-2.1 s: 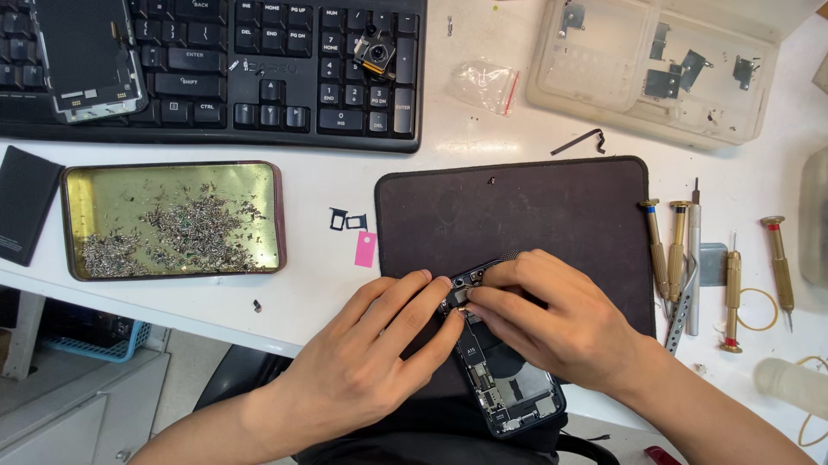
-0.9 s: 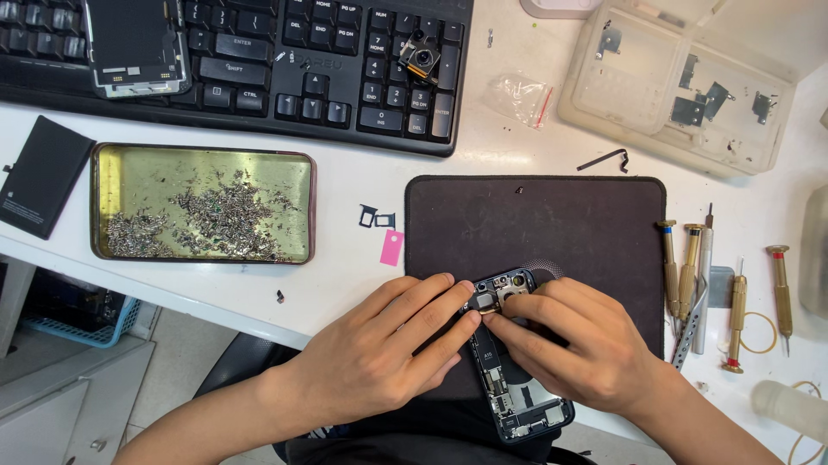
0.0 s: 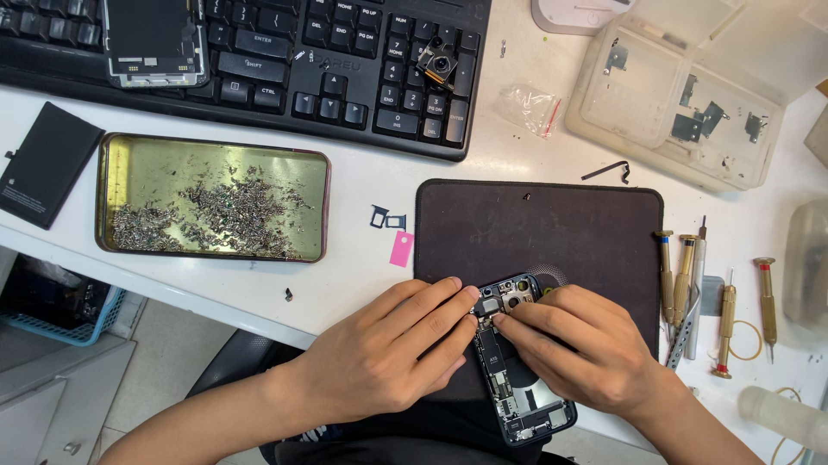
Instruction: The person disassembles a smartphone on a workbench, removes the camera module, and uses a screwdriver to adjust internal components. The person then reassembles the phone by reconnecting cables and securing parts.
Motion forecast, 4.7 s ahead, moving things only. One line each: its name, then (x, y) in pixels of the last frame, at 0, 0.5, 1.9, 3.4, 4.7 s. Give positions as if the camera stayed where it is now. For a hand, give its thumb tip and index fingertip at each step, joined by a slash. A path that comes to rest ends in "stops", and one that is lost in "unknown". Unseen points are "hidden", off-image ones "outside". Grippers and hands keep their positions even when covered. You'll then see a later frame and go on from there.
left hand: (460, 359)/(469, 317) (458, 357)/(466, 317) (456, 360)/(477, 335) (449, 351)/(469, 318) (451, 350)/(466, 316)
right hand: (510, 333)/(500, 314) (509, 345)/(498, 315) (503, 342)/(493, 318) (513, 345)/(498, 315) (512, 356)/(494, 330)

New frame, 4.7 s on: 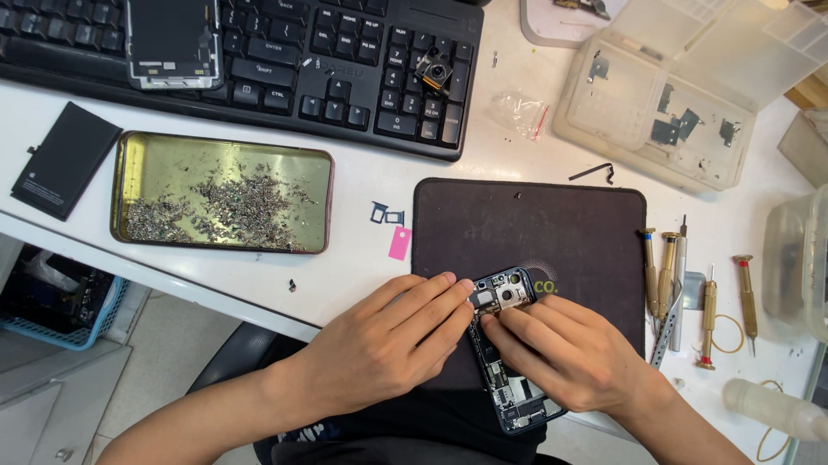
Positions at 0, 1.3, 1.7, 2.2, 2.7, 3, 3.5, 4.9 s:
left hand: (448, 338)/(461, 304) (450, 358)/(476, 329) (449, 359)/(471, 328) (451, 364)/(472, 332) stops

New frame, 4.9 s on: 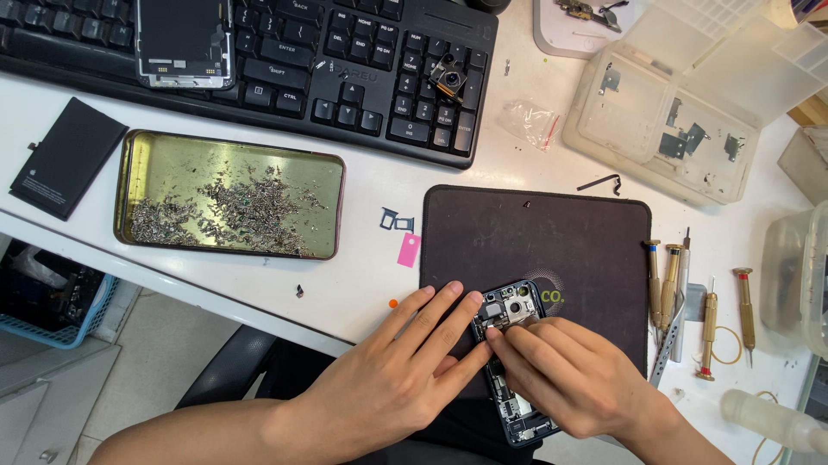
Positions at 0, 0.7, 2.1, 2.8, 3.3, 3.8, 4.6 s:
opened dark blue smartphone chassis: (521, 363) (521, 364) (516, 364) (522, 364) (527, 367) (530, 370) (543, 349)
left hand: (457, 374)/(479, 340) (454, 372)/(481, 336) (451, 373)/(478, 335) (452, 370)/(481, 336) (460, 373)/(485, 343) (457, 370)/(487, 341) (471, 397)/(503, 360)
right hand: (500, 361)/(497, 328) (518, 350)/(501, 323) (503, 363)/(500, 328) (530, 346)/(517, 318) (504, 342)/(511, 312) (506, 338)/(511, 310) (548, 403)/(556, 316)

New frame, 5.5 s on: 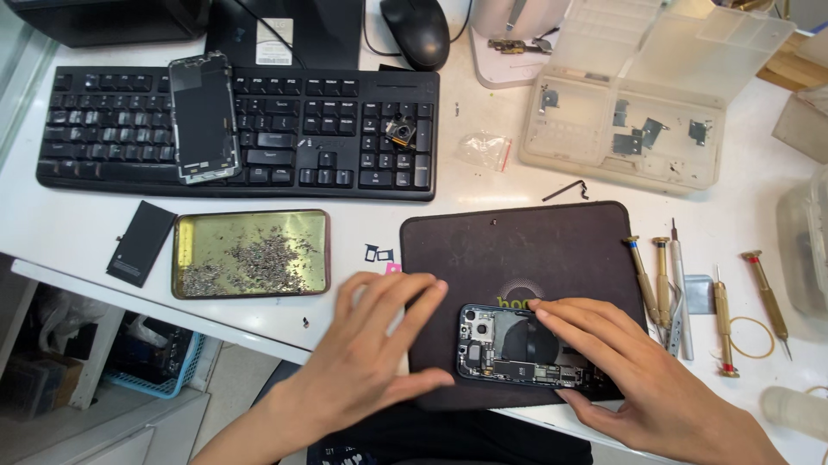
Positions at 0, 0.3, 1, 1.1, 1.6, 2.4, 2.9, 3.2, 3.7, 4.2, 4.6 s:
small phone camera module: (401, 132) (401, 132) (396, 130) (396, 129) (512, 333) (508, 336) (479, 316) (479, 317) (483, 322) (483, 326) (479, 330)
left hand: (447, 385)/(438, 288) (363, 241)/(356, 184) (391, 155)/(387, 120) (392, 153)/(388, 117) (498, 342)/(498, 309) (465, 349)/(454, 311) (460, 328)/(456, 314) (464, 313)/(457, 301) (464, 317)/(461, 302) (471, 326)/(471, 306) (467, 322)/(465, 309)
right hand: (558, 402)/(533, 312) (561, 394)/(539, 308) (556, 386)/(539, 305) (563, 387)/(542, 304) (532, 368)/(526, 324) (524, 327)/(534, 321) (497, 326)/(504, 324) (492, 336)/(502, 333) (503, 356)/(509, 333) (495, 351)/(500, 327) (501, 350)/(497, 333)

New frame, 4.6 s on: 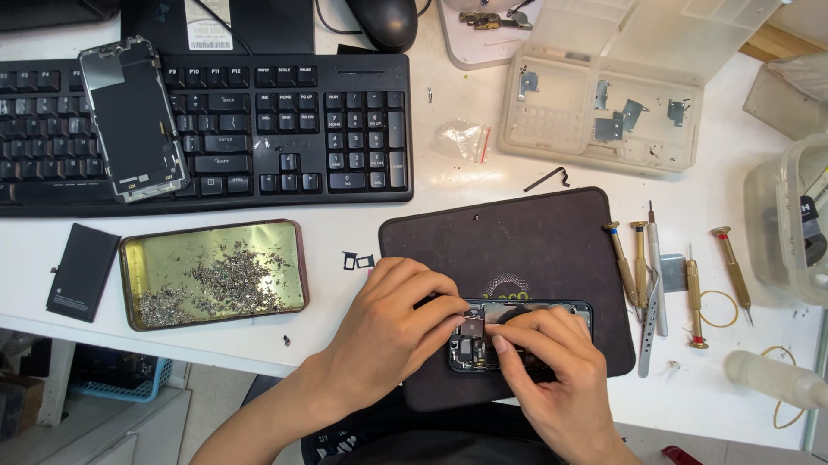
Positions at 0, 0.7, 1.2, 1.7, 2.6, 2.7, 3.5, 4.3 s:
opened dark blue smartphone chassis: (521, 336) (520, 334) (519, 335) (518, 335) (519, 337) (520, 337) (522, 331) (527, 310)
left hand: (461, 323)/(457, 310) (457, 329)/(465, 312) (471, 335)/(467, 310) (462, 338)/(462, 310) (448, 350)/(463, 318) (451, 352)/(462, 320) (460, 326)/(468, 324) (486, 386)/(486, 356)
right hand: (496, 343)/(491, 326) (497, 348)/(490, 321) (494, 347)/(490, 321) (475, 355)/(490, 314) (481, 351)/(492, 319) (483, 350)/(491, 320) (499, 359)/(504, 345) (573, 321)/(578, 266)

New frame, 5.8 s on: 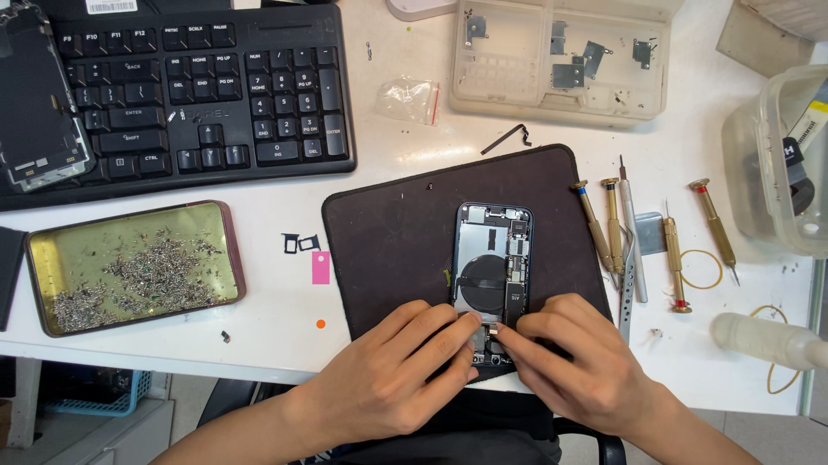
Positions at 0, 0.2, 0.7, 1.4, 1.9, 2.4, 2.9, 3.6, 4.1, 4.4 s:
left hand: (471, 376)/(464, 348) (469, 372)/(460, 347) (461, 365)/(455, 355) (462, 365)/(460, 351) (459, 373)/(461, 355) (467, 387)/(481, 343) (470, 390)/(467, 330) (465, 387)/(463, 323) (466, 388)/(476, 330) (467, 385)/(474, 330)
right hand: (515, 357)/(503, 328) (510, 360)/(500, 331) (505, 354)/(499, 341) (507, 362)/(504, 337) (518, 346)/(502, 325) (499, 350)/(497, 328) (500, 346)/(497, 326) (501, 349)/(492, 327) (506, 346)/(494, 332) (513, 354)/(501, 332)

